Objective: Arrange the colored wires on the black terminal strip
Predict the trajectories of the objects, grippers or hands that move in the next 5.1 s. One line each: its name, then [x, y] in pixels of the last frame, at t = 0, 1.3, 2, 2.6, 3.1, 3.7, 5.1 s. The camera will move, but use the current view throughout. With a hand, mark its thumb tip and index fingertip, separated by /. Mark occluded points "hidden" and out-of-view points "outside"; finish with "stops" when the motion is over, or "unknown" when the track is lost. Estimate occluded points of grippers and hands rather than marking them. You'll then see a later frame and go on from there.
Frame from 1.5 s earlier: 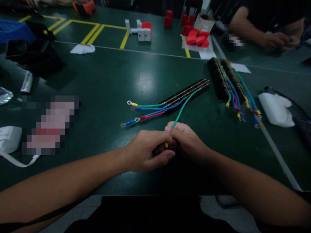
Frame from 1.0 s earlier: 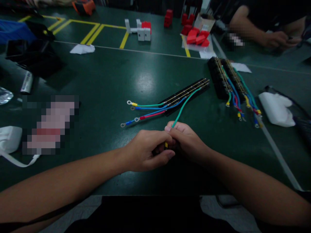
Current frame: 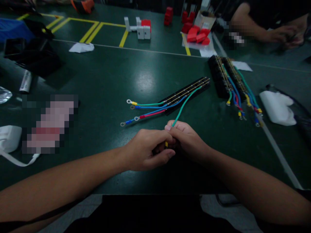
left hand: [173, 153]/[172, 147] [173, 154]/[171, 149] [173, 154]/[172, 148] [173, 153]/[173, 149] [170, 148]/[159, 148] [166, 145]/[164, 150] [166, 145]/[164, 149]
right hand: [164, 127]/[169, 136] [164, 127]/[169, 136] [163, 127]/[168, 135] [164, 125]/[170, 137] [166, 124]/[173, 137] [167, 123]/[176, 136] [168, 123]/[176, 135]

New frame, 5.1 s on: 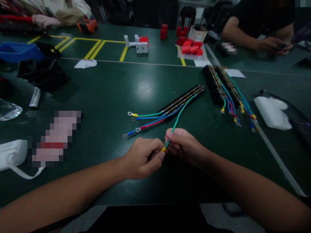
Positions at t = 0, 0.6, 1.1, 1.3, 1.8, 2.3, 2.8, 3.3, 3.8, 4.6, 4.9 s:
left hand: [164, 155]/[162, 158] [164, 155]/[162, 158] [167, 144]/[167, 154] [169, 144]/[166, 153] [168, 144]/[166, 153] [169, 148]/[164, 154] stops

